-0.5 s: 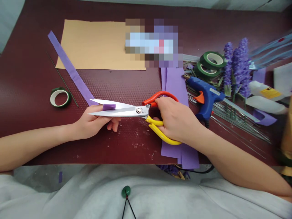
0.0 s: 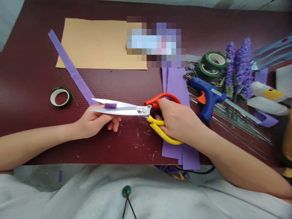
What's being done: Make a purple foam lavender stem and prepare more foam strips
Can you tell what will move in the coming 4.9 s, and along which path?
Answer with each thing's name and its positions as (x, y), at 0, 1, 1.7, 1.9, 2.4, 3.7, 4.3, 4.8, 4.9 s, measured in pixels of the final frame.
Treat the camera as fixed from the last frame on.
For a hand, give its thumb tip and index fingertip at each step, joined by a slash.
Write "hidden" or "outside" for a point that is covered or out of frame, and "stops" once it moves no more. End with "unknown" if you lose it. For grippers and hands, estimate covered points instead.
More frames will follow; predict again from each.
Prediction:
long folded purple foam strip: (77, 77) (76, 77) (76, 77) (76, 77) (76, 77) (76, 77) (75, 74) (70, 71) (70, 72)
left hand: (119, 115)/(120, 124) (112, 115)/(110, 126) (117, 114)/(112, 125) (116, 114)/(117, 125) (118, 113)/(119, 122) (118, 113)/(117, 124) (115, 111)/(117, 120) stops
right hand: (154, 116)/(157, 113) (149, 120)/(156, 110) (151, 118)/(158, 112) (150, 118)/(158, 112) (156, 111)/(160, 114) (152, 116)/(160, 114) (155, 114)/(159, 113) (150, 118)/(159, 114) (150, 118)/(160, 114)

